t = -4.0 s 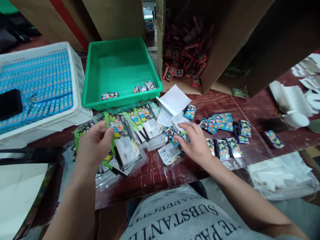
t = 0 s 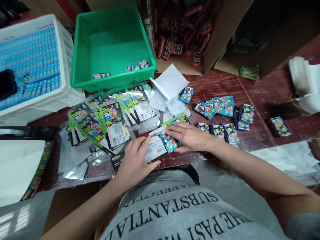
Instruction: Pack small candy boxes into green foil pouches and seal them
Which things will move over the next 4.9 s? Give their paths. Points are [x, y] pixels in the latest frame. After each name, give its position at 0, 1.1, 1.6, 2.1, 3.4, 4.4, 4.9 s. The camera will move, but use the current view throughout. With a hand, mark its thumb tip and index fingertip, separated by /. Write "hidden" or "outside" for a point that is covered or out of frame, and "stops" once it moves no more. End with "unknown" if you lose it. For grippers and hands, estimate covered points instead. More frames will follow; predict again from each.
green foil pouch: [145, 151] [156, 151] hidden hidden hidden [165, 148] [165, 148]
red candy box: hidden hidden hidden hidden [193, 132] [202, 144] [204, 144]
green candy box: [249, 71] [249, 71] [249, 71] [249, 71] [207, 158] [210, 149] [214, 151]
left hand: [157, 160]/[152, 136] [162, 160]/[162, 139] unknown
right hand: [175, 150]/[165, 133] [186, 155]/[177, 135] [179, 146]/[173, 130] [205, 89]/[214, 66] [213, 173]/[223, 149] [212, 167]/[215, 135] [211, 162]/[219, 139]

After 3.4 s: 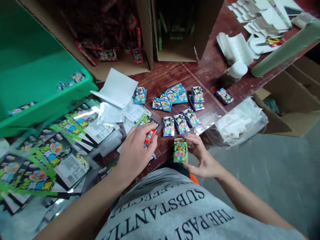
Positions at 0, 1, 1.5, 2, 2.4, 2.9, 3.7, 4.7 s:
green foil pouch: hidden [122, 170] [122, 170] [122, 170] [136, 168] [137, 165] [140, 161] [142, 154]
red candy box: [150, 137] [167, 143] [171, 141] [168, 147] [169, 155] [161, 155] hidden hidden
green candy box: [181, 151] [181, 140] [185, 141] [180, 144] [182, 149] [172, 151] [165, 145] hidden
left hand: [158, 137]/[158, 127] [170, 157]/[163, 133] [179, 141]/[162, 144] [166, 139]/[158, 133] [144, 174]/[142, 148] [151, 168]/[148, 146] [154, 166]/[151, 142] [137, 134]/[135, 125]
right hand: [185, 165]/[184, 139] [183, 159]/[175, 129] [182, 154]/[180, 131] [177, 163]/[174, 132] [175, 168]/[165, 145] [164, 165]/[152, 146] [172, 160]/[160, 145] [154, 130]/[149, 127]

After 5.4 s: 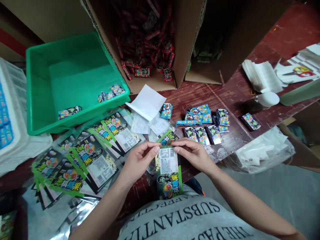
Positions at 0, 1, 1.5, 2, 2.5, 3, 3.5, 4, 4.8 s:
green foil pouch: [168, 171] [152, 167] [151, 164] [151, 164] [151, 164] [151, 164] [151, 164] [151, 164] [154, 167]
white sticker sheet: [147, 103] [145, 101] [152, 118] [149, 126] [150, 127] [150, 125] [154, 135] [156, 135] [137, 114]
left hand: [160, 148]/[162, 146] [146, 143]/[146, 147] [138, 131]/[112, 102] [137, 119]/[129, 106] [131, 116]/[130, 123] [125, 113]/[129, 123] [132, 117]/[131, 130] [135, 114]/[133, 129] [150, 143]/[150, 143]
right hand: [176, 150]/[172, 143] [138, 121]/[141, 109] [155, 102]/[155, 106] [152, 112]/[152, 107] [146, 108]/[147, 110] [146, 103]/[145, 102] [137, 109]/[133, 88] [133, 109]/[131, 90] [159, 139]/[156, 112]

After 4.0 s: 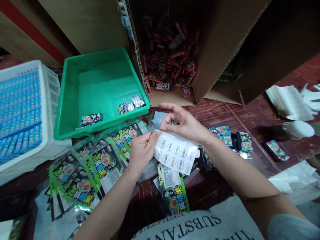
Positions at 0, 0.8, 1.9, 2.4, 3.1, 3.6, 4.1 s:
green foil pouch: [173, 191] [177, 194] [182, 199] [181, 201] [188, 189] [180, 215] [180, 223]
white sticker sheet: [175, 153] [157, 128] stops
left hand: [160, 132]/[154, 146] [170, 163]/[169, 162] [174, 172]/[176, 171] [174, 174]/[173, 173] [170, 201]/[162, 187] [166, 189]/[166, 181] [170, 189]/[168, 187]
right hand: [161, 128]/[160, 107] [183, 163]/[181, 132] [183, 176]/[173, 143] [179, 171]/[176, 151] [196, 172]/[213, 145] [187, 185]/[192, 158] [185, 189]/[188, 156]

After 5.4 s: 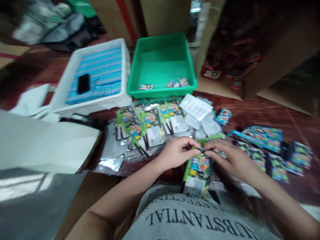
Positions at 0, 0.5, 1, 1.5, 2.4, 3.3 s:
green foil pouch: [198, 175] [102, 170] [96, 158] stops
green foil pouch: hidden hidden hidden hidden [153, 135] [198, 163]
green foil pouch: [132, 127] [132, 127] [137, 141] [150, 142] [133, 133] [133, 133]
left hand: [198, 152]/[199, 149] [114, 161]/[88, 143] [121, 141]/[121, 140] [149, 145]/[139, 131] [156, 127]/[160, 125] [205, 167]/[210, 150]
right hand: [207, 153]/[204, 151] [122, 160]/[116, 141] [146, 147]/[149, 151] [144, 120]/[136, 118] [170, 146]/[152, 143] unknown

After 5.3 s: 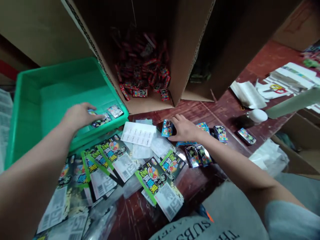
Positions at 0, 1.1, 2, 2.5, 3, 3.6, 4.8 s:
green foil pouch: [160, 188] [160, 188] [160, 188] [165, 191] [172, 198] [173, 195] [178, 179]
blue candy box: [167, 128] [200, 169] [191, 185] [195, 190] [201, 197] hidden hidden
dark purple candy box: hidden [201, 183] [200, 183] [203, 185] [210, 192] [190, 185] hidden
right hand: [170, 139]/[167, 121] [203, 186]/[214, 160] [209, 212]/[203, 170] [206, 208]/[200, 176] [217, 222]/[207, 184] [206, 206]/[197, 181] [196, 113]/[197, 100]

